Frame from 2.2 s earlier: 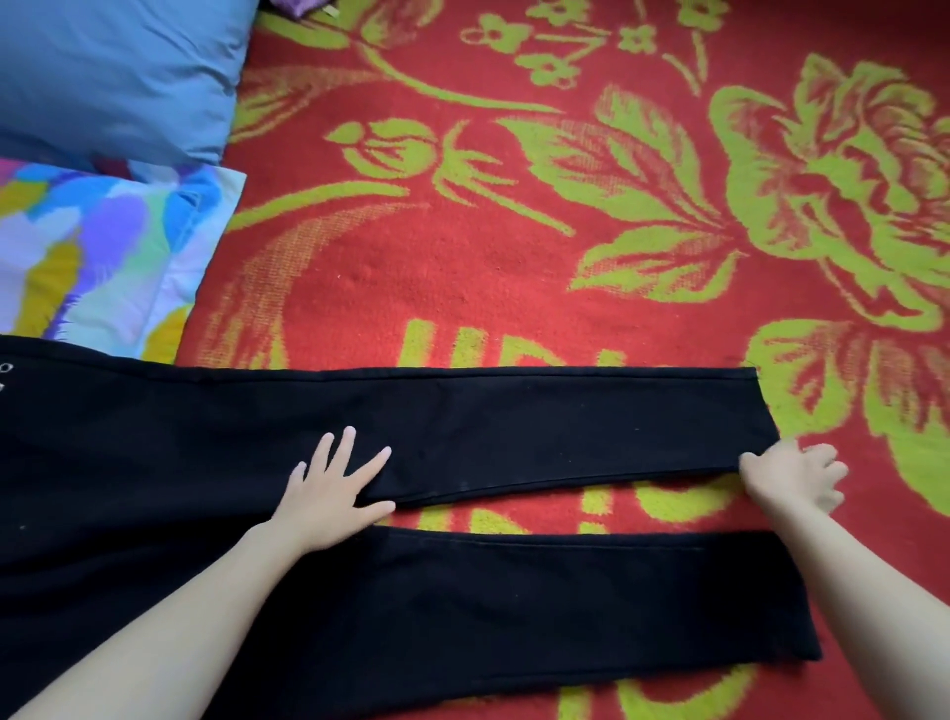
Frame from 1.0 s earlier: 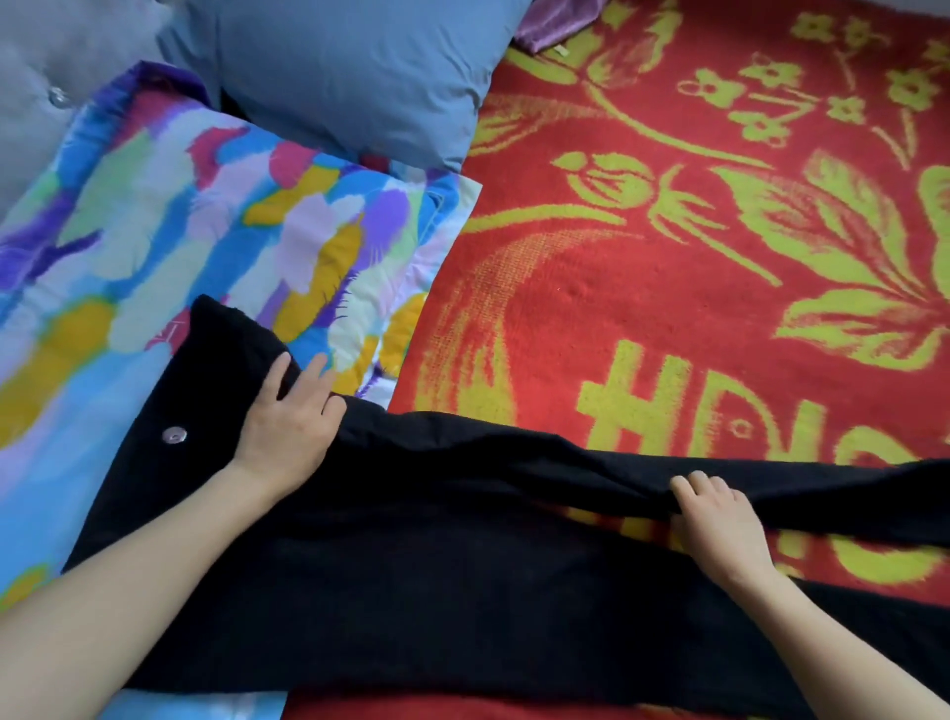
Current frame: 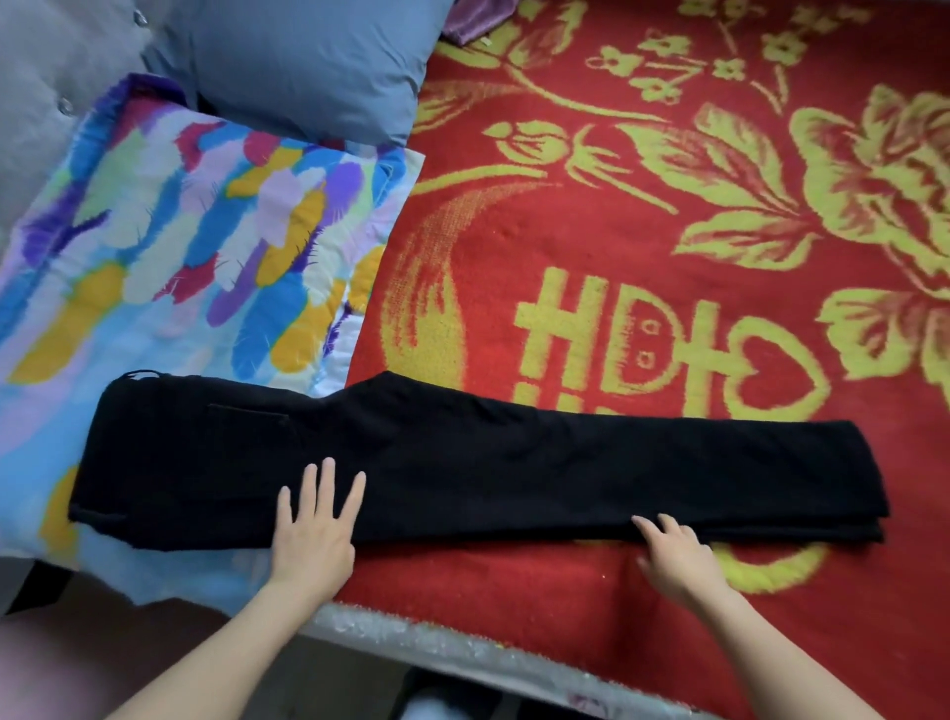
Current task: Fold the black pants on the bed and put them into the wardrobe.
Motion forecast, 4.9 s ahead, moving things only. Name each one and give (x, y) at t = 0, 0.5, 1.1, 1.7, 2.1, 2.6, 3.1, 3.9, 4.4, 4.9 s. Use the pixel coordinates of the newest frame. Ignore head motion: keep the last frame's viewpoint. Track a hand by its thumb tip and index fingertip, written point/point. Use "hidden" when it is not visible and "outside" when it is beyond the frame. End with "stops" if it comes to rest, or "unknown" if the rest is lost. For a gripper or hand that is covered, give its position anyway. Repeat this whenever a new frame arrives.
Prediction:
black pants: (460, 468) (465, 464) (501, 463) (522, 467) (444, 463) (411, 466) (391, 467) (324, 466) (235, 437) (240, 439)
left hand: (344, 538)/(358, 464) (495, 540)/(513, 485) (528, 518)/(533, 503) (565, 548)/(566, 506) (516, 477)/(527, 480) (555, 522)/(538, 465) (539, 573)/(517, 505) (373, 575)/(357, 509) (319, 588)/(295, 557) (202, 567)/(246, 500)
right hand: (636, 549)/(629, 507) (806, 527)/(835, 513) (855, 507)/(865, 519) (902, 469)/(918, 451) (588, 495)/(587, 439) (661, 512)/(675, 465) (623, 474)/(633, 465) (493, 511)/(512, 498) (101, 516)/(123, 458) (312, 601)/(288, 526)

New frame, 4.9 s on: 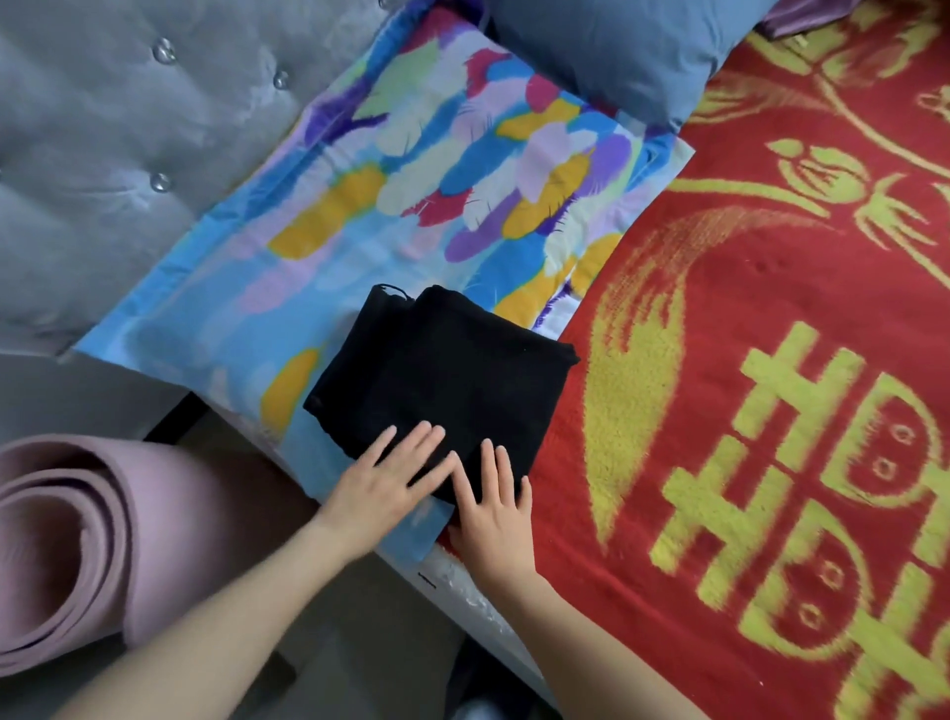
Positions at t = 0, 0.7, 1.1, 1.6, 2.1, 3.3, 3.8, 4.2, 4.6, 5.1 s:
black pants: (445, 383) (461, 372) (595, 452) outside hidden hidden outside outside outside outside
left hand: (383, 492)/(441, 446) (401, 415)/(450, 401) (526, 525)/(560, 446) outside unknown
right hand: (465, 568)/(459, 484) (527, 489)/(507, 447) (687, 550)/(674, 460) outside unknown

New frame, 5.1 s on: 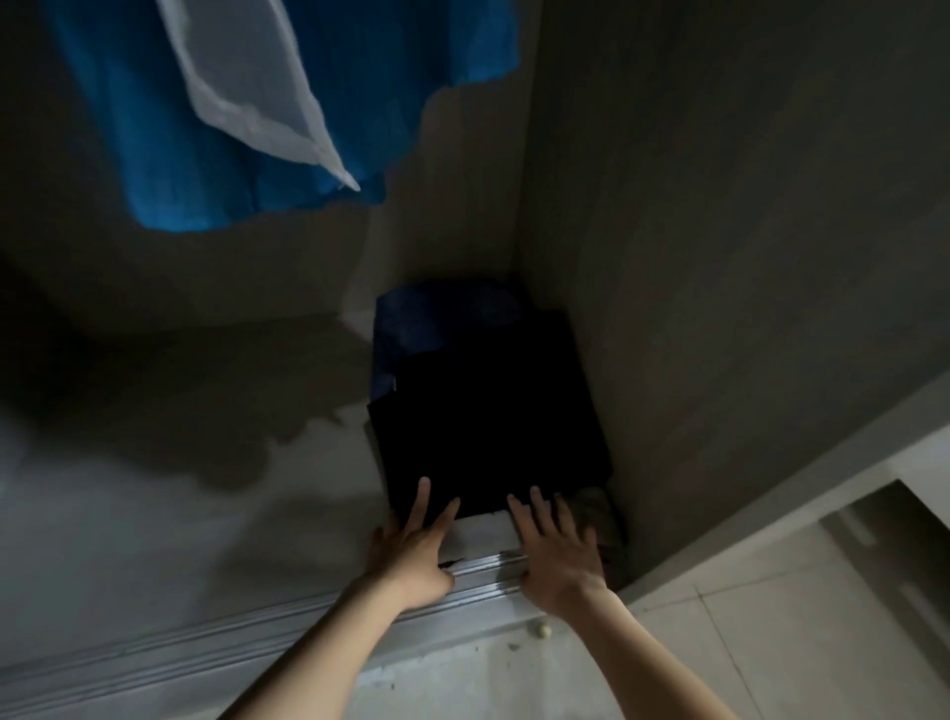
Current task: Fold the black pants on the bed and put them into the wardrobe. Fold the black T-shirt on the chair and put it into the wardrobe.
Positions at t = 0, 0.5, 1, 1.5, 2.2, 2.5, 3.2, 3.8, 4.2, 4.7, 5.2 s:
left hand: (445, 566)/(460, 488) (467, 569)/(477, 462) unknown
right hand: (521, 563)/(511, 489) (666, 624)/(612, 469) unknown

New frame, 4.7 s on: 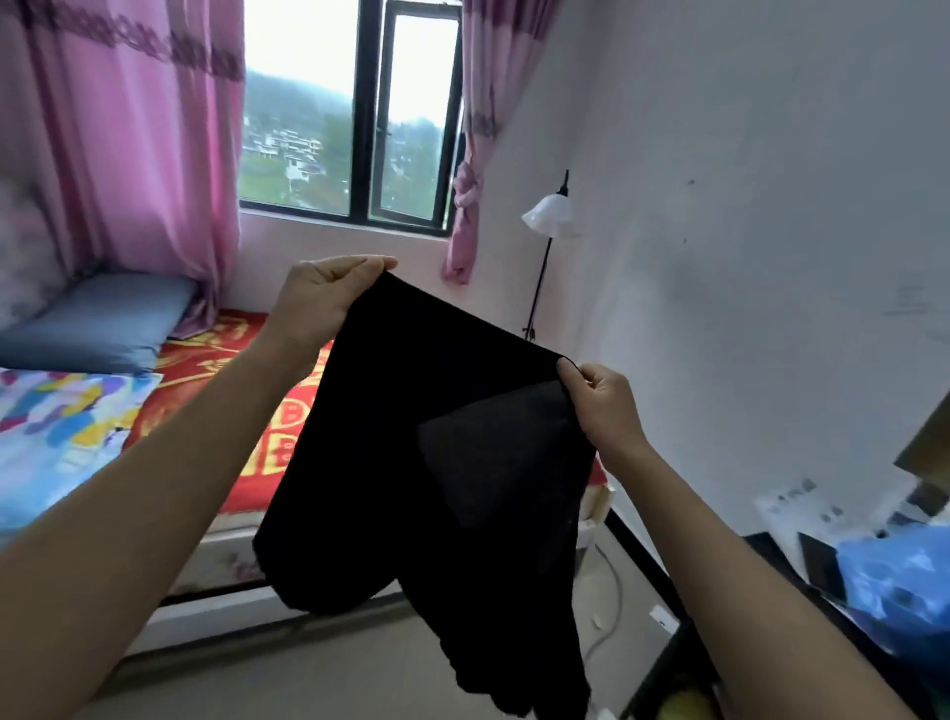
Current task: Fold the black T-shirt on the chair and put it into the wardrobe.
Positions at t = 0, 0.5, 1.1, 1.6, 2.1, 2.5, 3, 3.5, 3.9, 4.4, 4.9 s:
black T-shirt with grey square: (445, 497) (329, 447) (324, 369) (284, 343) (279, 347) (295, 337) (306, 339) (286, 332) (252, 315) (211, 356) (238, 364)
left hand: (379, 261)/(394, 250) (311, 272)/(323, 273) (326, 228)/(326, 240) (289, 226)/(285, 233) (219, 311)/(220, 318) (255, 301)/(245, 302) (297, 302)/(298, 307) (291, 246)/(287, 251) (227, 211)/(235, 216) (84, 277)/(73, 288) (120, 320)/(114, 326)
right hand: (555, 359)/(585, 395) (410, 353)/(426, 379) (366, 328)/(371, 330) (289, 354)/(294, 364) (321, 314)/(321, 321) (309, 274)/(308, 280) (324, 279)/(323, 283) (293, 341)/(305, 333) (289, 360)/(293, 357) (274, 349)/(282, 355) (316, 341)/(318, 341)

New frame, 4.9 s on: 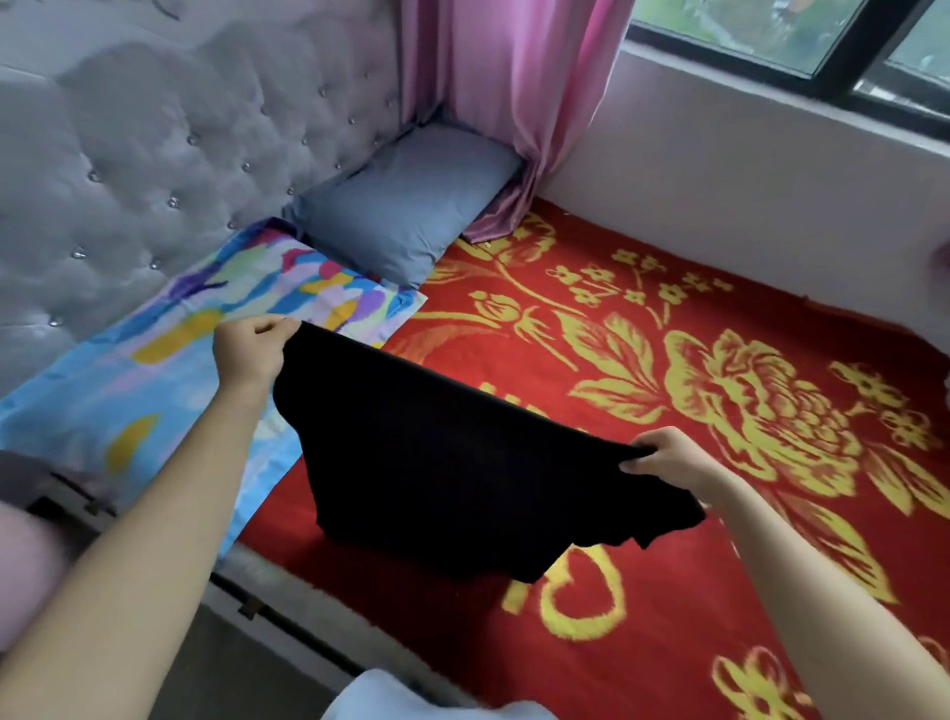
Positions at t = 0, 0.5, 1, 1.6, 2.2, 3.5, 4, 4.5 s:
black T-shirt with grey square: (453, 460) (531, 401) (500, 516) (509, 522) (510, 551) (623, 515) (851, 624) (851, 550)
left hand: (294, 321)/(291, 323) (348, 295)/(341, 277) (347, 512)/(357, 505) (430, 497)/(432, 511) (536, 494)/(543, 500) (667, 457)/(683, 436) (891, 530)/(922, 534) (805, 472)/(812, 481)
right hand: (623, 465)/(626, 471) (719, 434)/(725, 448) (631, 634)/(610, 612) outside/(599, 687) (659, 651)/(644, 646) (802, 501)/(858, 522) outside outside

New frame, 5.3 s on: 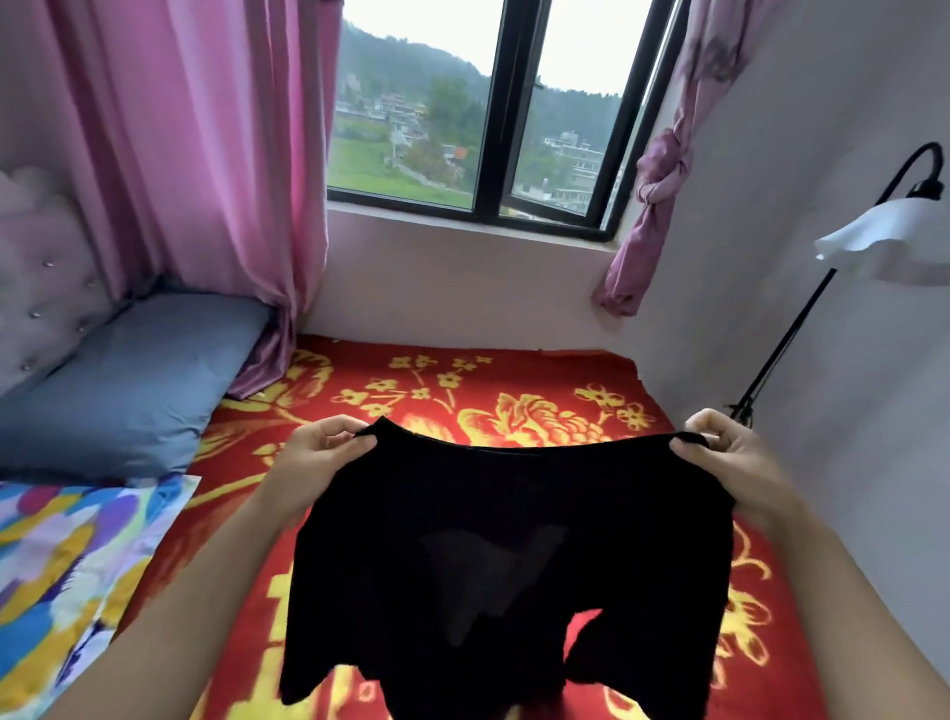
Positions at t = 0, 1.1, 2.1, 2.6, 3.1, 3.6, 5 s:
black T-shirt with grey square: (490, 609) (454, 551) (446, 581) (454, 600) (450, 611) (449, 610) (444, 656)
left hand: (378, 442)/(380, 441) (388, 500)/(355, 476) outside outside outside outside outside
right hand: (668, 441)/(685, 444) (521, 517)/(538, 489) (535, 699)/(538, 659) (600, 719)/(601, 707) outside outside outside

